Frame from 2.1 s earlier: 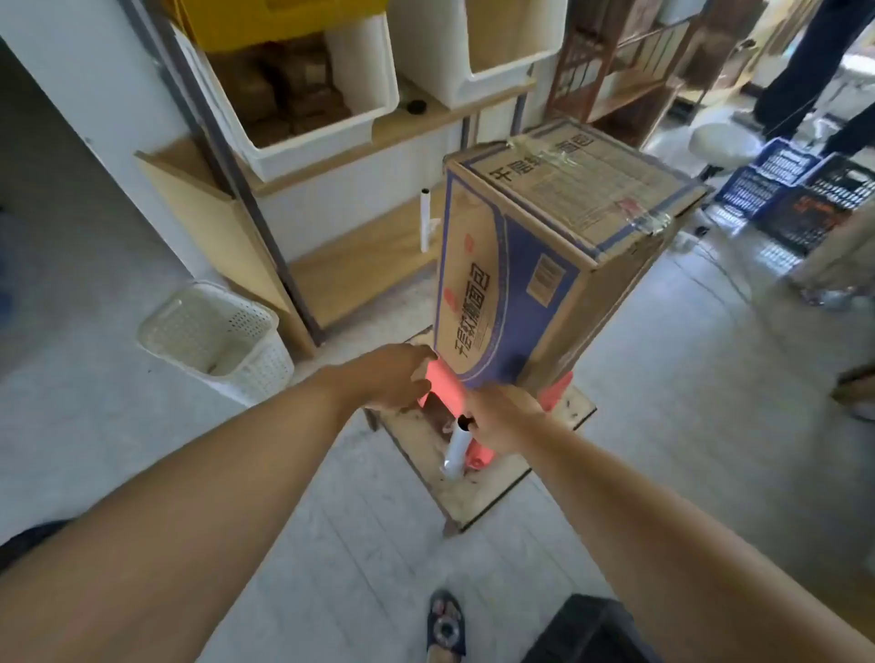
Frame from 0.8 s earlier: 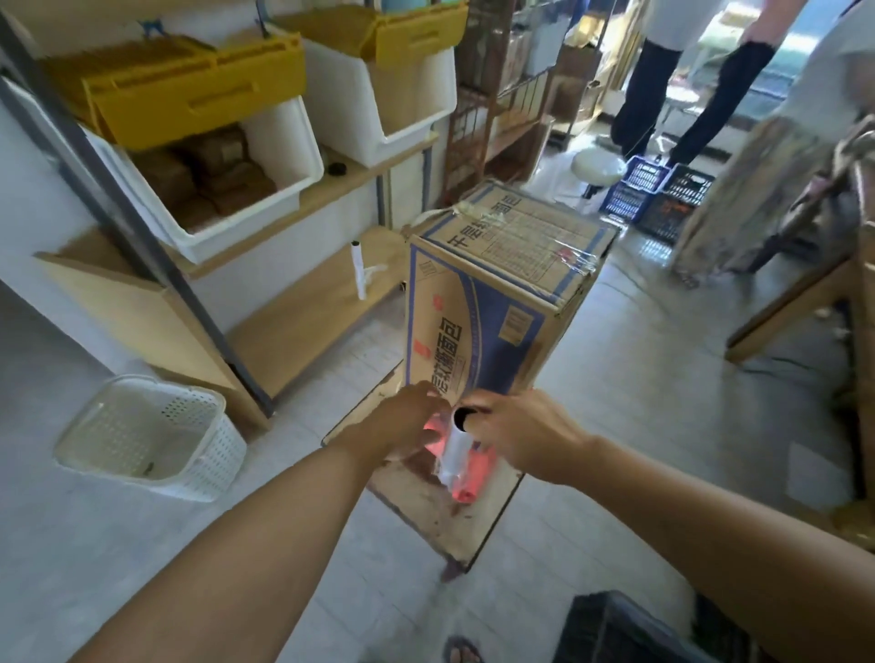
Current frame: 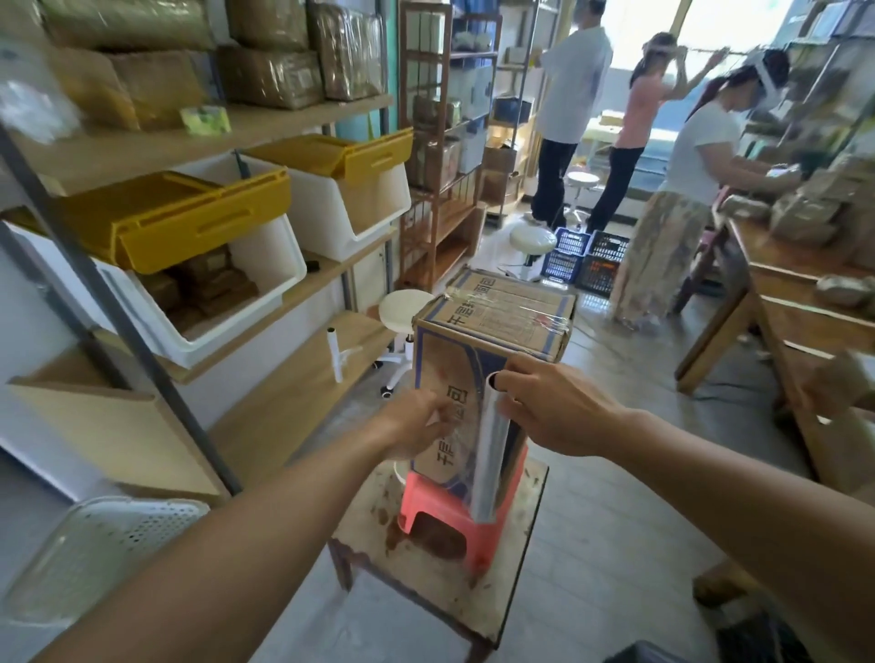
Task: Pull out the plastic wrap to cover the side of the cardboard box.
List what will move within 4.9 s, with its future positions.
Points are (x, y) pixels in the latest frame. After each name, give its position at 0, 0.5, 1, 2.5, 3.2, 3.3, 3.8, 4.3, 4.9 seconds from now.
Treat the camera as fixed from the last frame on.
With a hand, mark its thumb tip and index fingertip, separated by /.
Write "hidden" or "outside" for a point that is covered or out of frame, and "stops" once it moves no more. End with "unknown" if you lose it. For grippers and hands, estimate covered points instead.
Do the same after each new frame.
roll of clear plastic wrap: (489, 448) (450, 420) (372, 393) (386, 466) (388, 467) (386, 468) (407, 438) (447, 396) (458, 406)
left hand: (451, 422)/(449, 421) (381, 378)/(379, 393) (328, 362)/(319, 360) (412, 482)/(418, 479) (380, 471)/(395, 456) (377, 462)/(380, 457) (381, 394)/(380, 407) (403, 355)/(406, 368) (413, 379)/(405, 375)
right hand: (494, 395)/(493, 392) (445, 360)/(460, 369) (381, 350)/(398, 357) (381, 455)/(390, 468) (388, 465)/(393, 472) (390, 465)/(395, 471) (437, 418)/(442, 427) (474, 373)/(479, 374) (483, 371)/(488, 377)

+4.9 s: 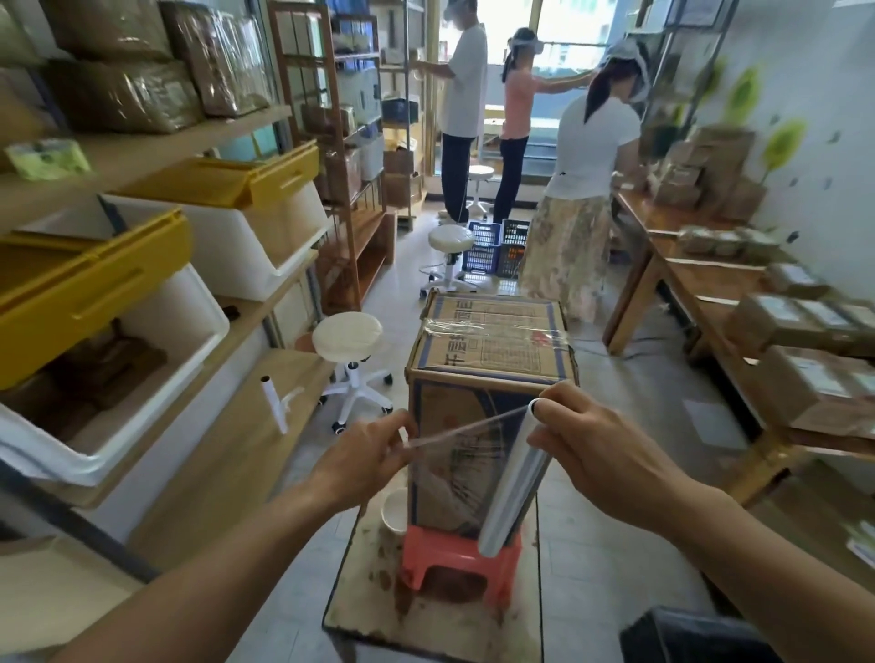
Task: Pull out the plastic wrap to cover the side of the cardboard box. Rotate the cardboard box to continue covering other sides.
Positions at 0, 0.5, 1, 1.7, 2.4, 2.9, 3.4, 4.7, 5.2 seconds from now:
roll of clear plastic wrap: (514, 478) (508, 457) (492, 432) (477, 470) (523, 470) (545, 473) (569, 480) (604, 430) (601, 416)
left hand: (421, 443)/(409, 439) (385, 406)/(395, 407) (392, 363)/(407, 361) (439, 343)/(443, 324) (436, 344)/(441, 326) (434, 346)/(439, 328) (435, 348)/(441, 329) (430, 347)/(427, 366) (396, 356)/(434, 360)
right hand: (529, 427)/(531, 431) (518, 410)/(518, 413) (518, 397)/(517, 393) (480, 435)/(504, 418) (515, 440)/(539, 406) (555, 446)/(561, 411) (553, 467)/(580, 420) (583, 421)/(598, 400) (583, 412)/(589, 374)

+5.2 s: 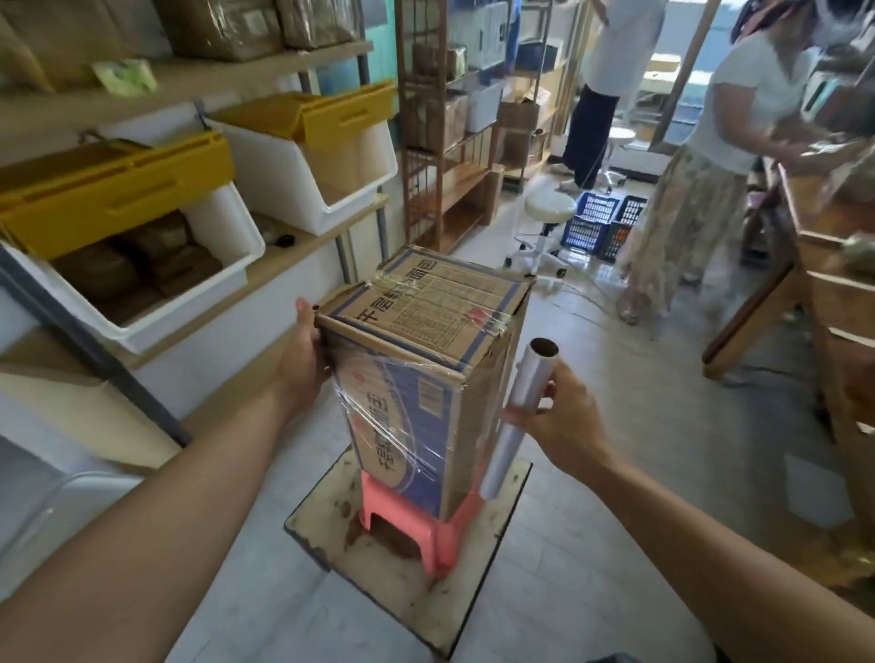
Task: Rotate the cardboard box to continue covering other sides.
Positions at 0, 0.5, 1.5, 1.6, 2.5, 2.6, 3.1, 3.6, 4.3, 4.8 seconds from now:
roll of clear plastic wrap: (517, 421) (513, 415) (528, 417) (525, 416) (534, 396) (525, 402) (525, 408) (528, 408) (514, 409) (540, 408)
left hand: (302, 297)/(364, 314) (289, 396)/(315, 394) (519, 488)/(522, 500) (526, 499)/(526, 499) (528, 471)/(528, 459) (513, 472)/(525, 473) (397, 440)/(403, 449) (317, 365)/(325, 356) (358, 300)/(361, 315) (346, 305)/(371, 316)
right hand: (499, 410)/(520, 370) (499, 403)/(525, 346) (522, 385)/(528, 345) (533, 383)/(533, 345) (525, 377)/(552, 309) (516, 376)/(540, 313) (506, 382)/(520, 341) (517, 379)/(529, 339) (500, 394)/(520, 353) (518, 393)/(531, 341)

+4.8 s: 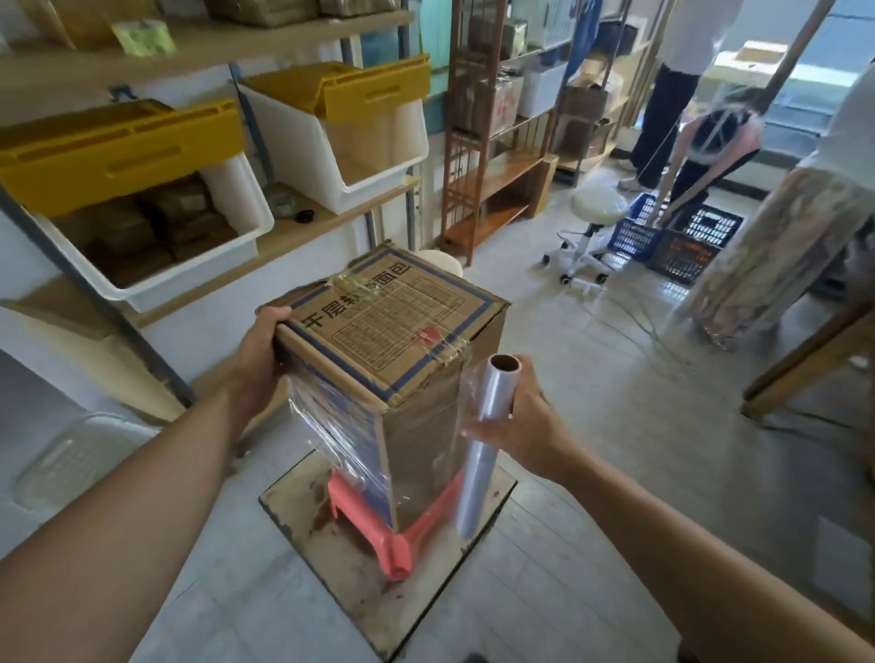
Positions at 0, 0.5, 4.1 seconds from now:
roll of clear plastic wrap: (485, 448) (504, 429) (449, 312)
left hand: (292, 305)/(323, 318) (290, 307)/(320, 316) (322, 275)/(339, 288)
right hand: (464, 427)/(492, 371) (479, 403)/(490, 357) (444, 316)/(429, 300)

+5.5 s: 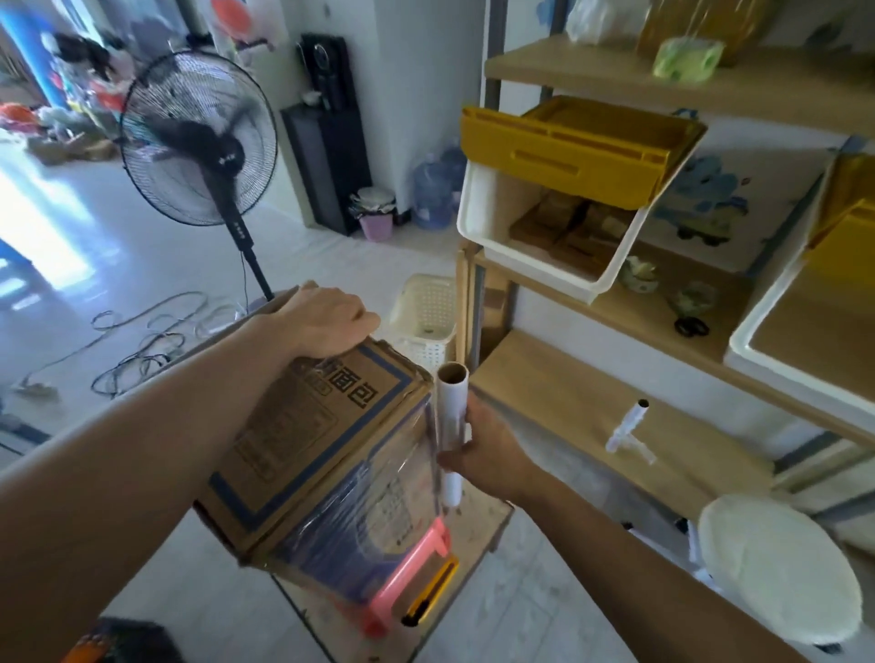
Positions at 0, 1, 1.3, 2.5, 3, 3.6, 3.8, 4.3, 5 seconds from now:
roll of clear plastic wrap: (451, 436) (414, 400) (404, 394) (396, 349) (384, 344) (379, 339) (385, 326) (372, 330) (351, 364)
left hand: (374, 315)/(354, 337) (367, 310)/(352, 341) (364, 308)/(353, 342) (365, 286)/(342, 284) (367, 300)/(328, 269) (403, 314)/(381, 318) (397, 310)/(381, 313) (409, 333)/(396, 327) (385, 408)/(380, 396)
right hand: (434, 457)/(440, 405) (409, 411)/(396, 388) (419, 401)/(378, 379) (396, 360)/(376, 349) (374, 354)/(349, 339) (373, 351)/(346, 335) (382, 339)/(356, 331) (379, 344)/(351, 334) (372, 347)/(317, 314)

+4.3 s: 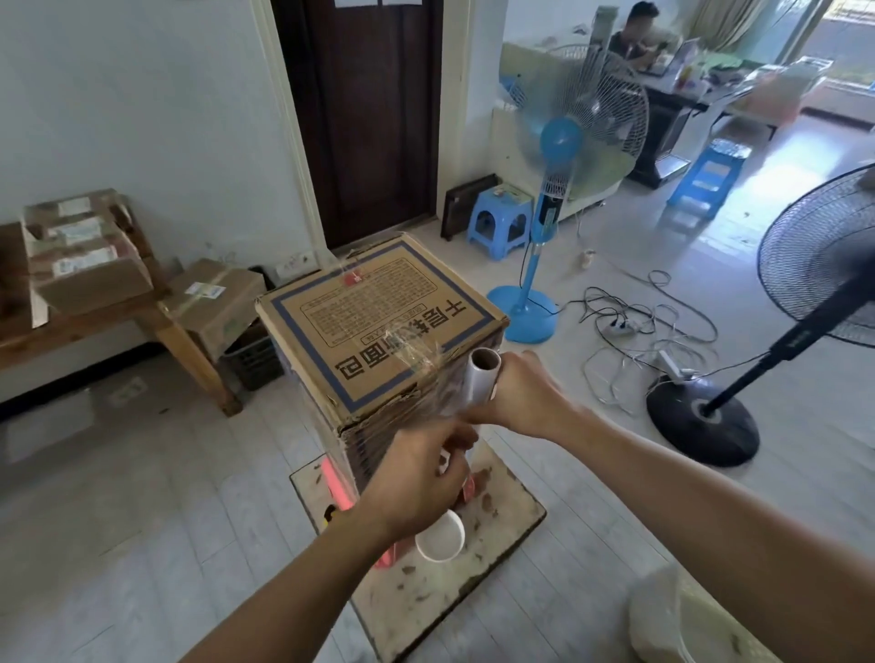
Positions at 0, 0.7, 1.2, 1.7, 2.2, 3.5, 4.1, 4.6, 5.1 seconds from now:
roll of clear plastic wrap: (472, 407) (477, 411) (482, 404) (489, 397) (500, 385) (474, 359) (457, 340) (427, 317) (415, 304)
left hand: (462, 449)/(477, 437) (455, 466)/(475, 464) (477, 450)/(486, 462) (471, 453)/(496, 459) (507, 442)/(516, 436) (504, 407)/(469, 404) (489, 380)/(459, 380) (456, 357)/(435, 353) (431, 348)/(431, 338)
right hand: (447, 412)/(464, 384) (463, 414)/(488, 349) (476, 384)/(494, 363) (489, 378)/(499, 357) (528, 349)/(514, 342) (515, 315)/(494, 312) (501, 301)/(463, 297) (465, 267)/(439, 270) (444, 251)/(422, 257)

